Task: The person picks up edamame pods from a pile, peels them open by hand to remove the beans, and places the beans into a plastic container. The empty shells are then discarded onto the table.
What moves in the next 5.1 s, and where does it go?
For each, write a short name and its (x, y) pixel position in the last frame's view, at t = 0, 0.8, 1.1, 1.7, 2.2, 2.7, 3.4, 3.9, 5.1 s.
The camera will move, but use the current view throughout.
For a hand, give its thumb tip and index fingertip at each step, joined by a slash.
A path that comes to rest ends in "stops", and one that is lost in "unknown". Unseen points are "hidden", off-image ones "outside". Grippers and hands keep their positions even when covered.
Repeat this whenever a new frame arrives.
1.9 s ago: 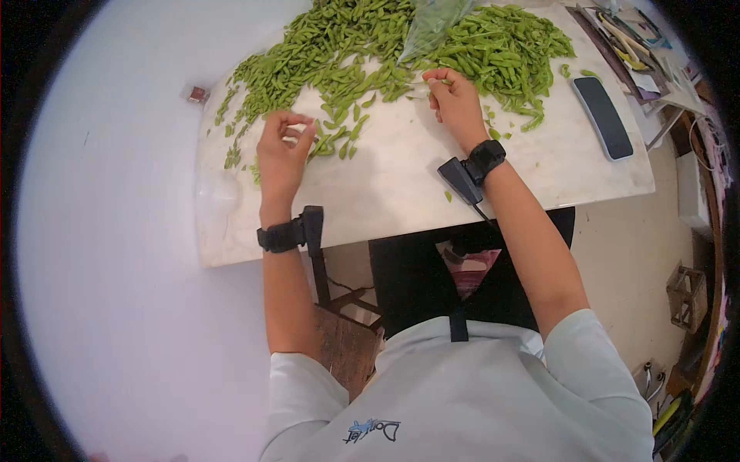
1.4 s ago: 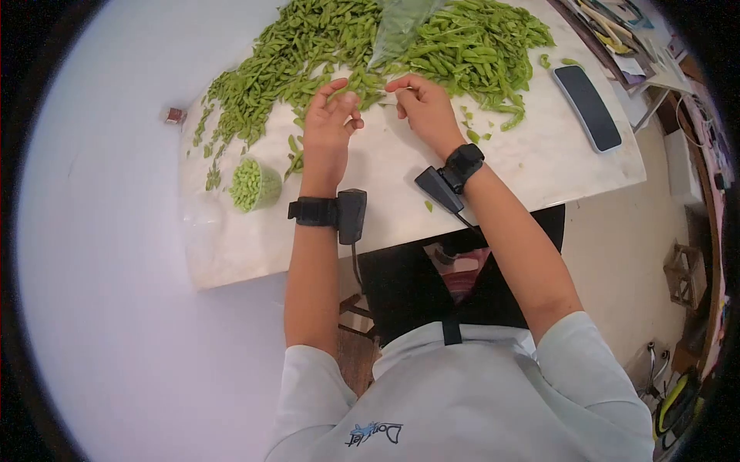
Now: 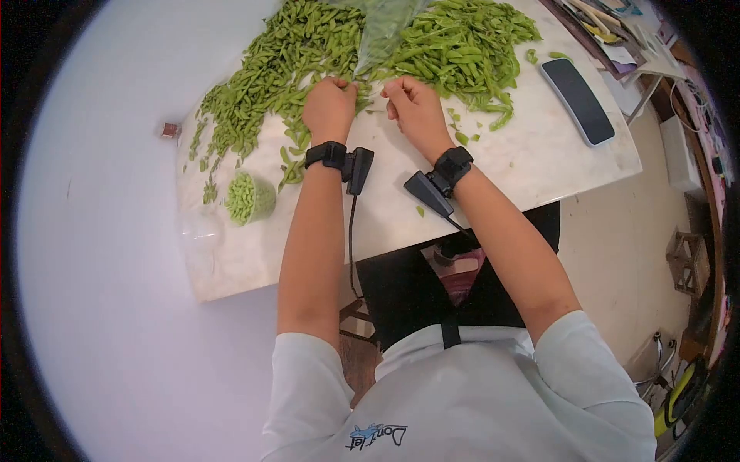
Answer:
left hand: (355, 87)/(342, 86) (345, 96)/(340, 89) (359, 102)/(361, 92) (362, 109)/(359, 106) (366, 112)/(360, 104) (354, 105)/(352, 93) (360, 108)/(370, 105) stops
right hand: (389, 85)/(386, 98) (368, 102)/(371, 110) (367, 106)/(377, 120) (370, 108)/(383, 120) (372, 102)/(378, 116) (369, 101)/(375, 121) (367, 103)/(359, 114) (376, 98)/(360, 111) (372, 104)/(382, 127)

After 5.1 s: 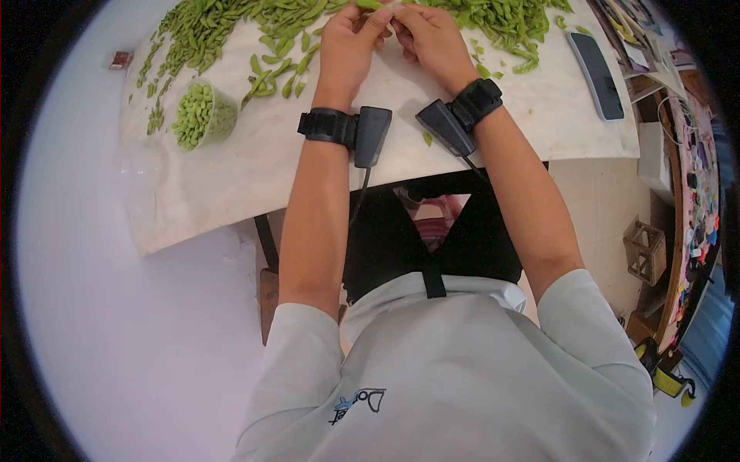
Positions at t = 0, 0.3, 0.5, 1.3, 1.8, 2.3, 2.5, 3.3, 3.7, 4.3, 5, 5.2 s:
green edamame pod: (371, 5) (379, 13) (384, 16) (367, 14) (362, 15) (369, 10) (383, 4) (366, 8) (372, 10) (379, 19) stops
left hand: (385, 5)/(393, 13) (395, 15)/(392, 9) (394, 21)/(388, 8) outside/(338, 0) (177, 93)/(169, 89) (308, 17)/(307, 7) (376, 13)/outside (358, 13)/(352, 7) (365, 21)/(359, 8) (378, 27)/(377, 18) (379, 26)/(380, 19) (378, 26)/(381, 25)
right hand: (400, 7)/(405, 35) (406, 5)/(410, 32) (404, 5)/(404, 31) (390, 9)/(392, 33) (388, 11)/(388, 34) (401, 7)/(400, 33) (405, 5)/(404, 29) outside/(408, 27) (391, 6)/(384, 29) (390, 16)/(391, 39) (384, 16)/(386, 36) (383, 17)/(390, 37)

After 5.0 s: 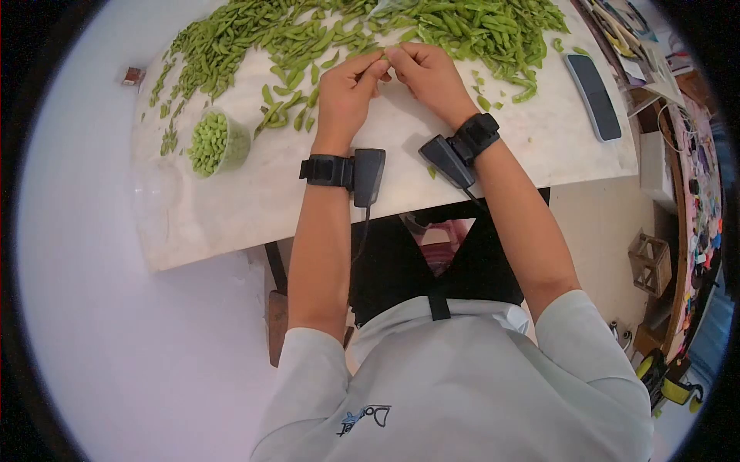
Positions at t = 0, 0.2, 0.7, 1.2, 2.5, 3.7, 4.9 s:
green edamame pod: (385, 54) (384, 54) (386, 52) (380, 51) (374, 69) (381, 74) (378, 55)
left hand: (385, 62)/(385, 53) (384, 62)/(387, 60) (377, 56)/(385, 78) (366, 50)/(369, 45) (360, 54)/(363, 63) (373, 55)/(376, 61) (365, 51)/(375, 54)
right hand: (389, 53)/(391, 71) (388, 53)/(395, 72) (388, 56)/(395, 74) (390, 49)/(394, 73) (378, 69)/(376, 68) (387, 68)/(380, 69) (381, 61)/(385, 76)

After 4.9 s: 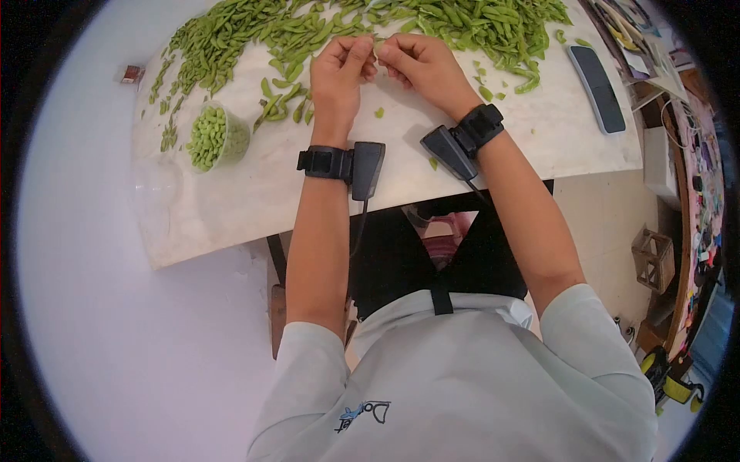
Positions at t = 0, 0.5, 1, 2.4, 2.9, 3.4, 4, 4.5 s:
left hand: (364, 41)/(374, 44) (361, 41)/(371, 55) (378, 45)/(386, 37) (244, 62)/(255, 60) (370, 36)/(375, 34) (370, 36)/(375, 49) (369, 40)/(374, 56) (371, 39)/(379, 50)
right hand: (380, 51)/(385, 67) (376, 59)/(382, 72) (386, 46)/(390, 65) (383, 44)/(390, 66) (393, 36)/(399, 62) (384, 49)/(389, 63) (383, 56)/(395, 68) (381, 59)/(388, 73)

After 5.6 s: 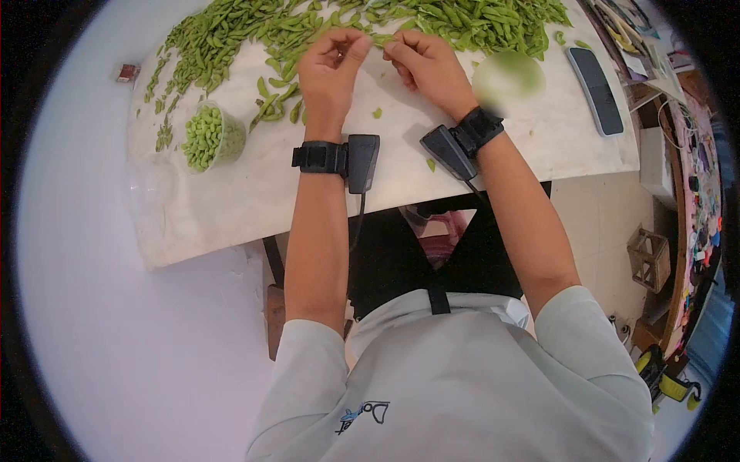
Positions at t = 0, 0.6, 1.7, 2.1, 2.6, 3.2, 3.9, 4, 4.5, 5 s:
left hand: (365, 40)/(364, 38) (370, 42)/(375, 37) (382, 48)/(383, 46) (370, 39)/(379, 49) (384, 48)/(383, 36) (371, 44)/(365, 34) (177, 139)/(174, 132) (174, 138)/(172, 130) (256, 30)/(256, 22) outside
right hand: (387, 48)/(390, 65) (383, 52)/(387, 64) (390, 49)/(396, 60) (383, 55)/(388, 67) (392, 42)/(395, 65) (401, 33)/(401, 57) (394, 37)/(388, 55) (389, 41)/(380, 51) (434, 23)/(423, 11) (428, 34)/(413, 26)

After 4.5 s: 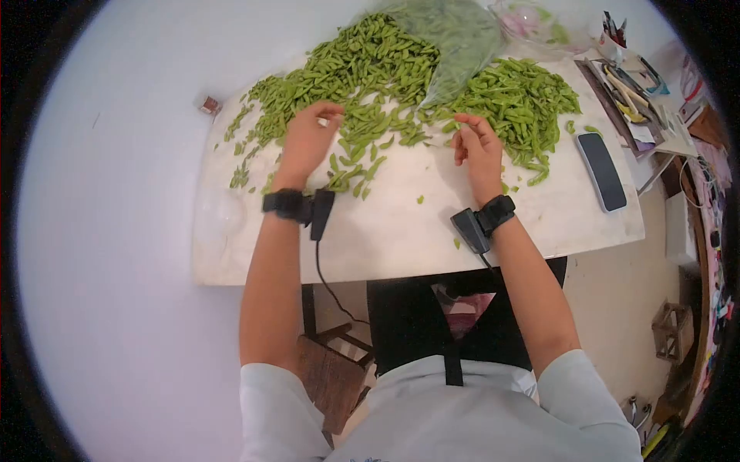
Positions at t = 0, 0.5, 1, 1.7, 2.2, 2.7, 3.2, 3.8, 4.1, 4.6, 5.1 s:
green edamame pod: hidden hidden hidden (392, 79) (422, 124) (416, 131) (408, 135) (407, 131) (432, 146) (413, 133) (422, 143)
left hand: (338, 118)/(338, 110) (384, 88)/(386, 77) (412, 66)/(413, 62) (392, 85)/(398, 77) (420, 130)/(425, 123) (419, 139)/(424, 130) (419, 139)/(416, 139) (423, 136)/(414, 134) (439, 156)/(433, 147) (419, 138)/(415, 125) (408, 135)/(415, 133)
right hand: (464, 130)/(457, 118) (461, 137)/(451, 130) (454, 123)/(449, 129) (448, 126)/(446, 131) (434, 138)/(438, 157) (428, 145)/(430, 166) (425, 148)/(429, 162) (432, 143)/(433, 156) (470, 122)/(463, 127) (428, 143)/(426, 142) (425, 149)/(428, 154)

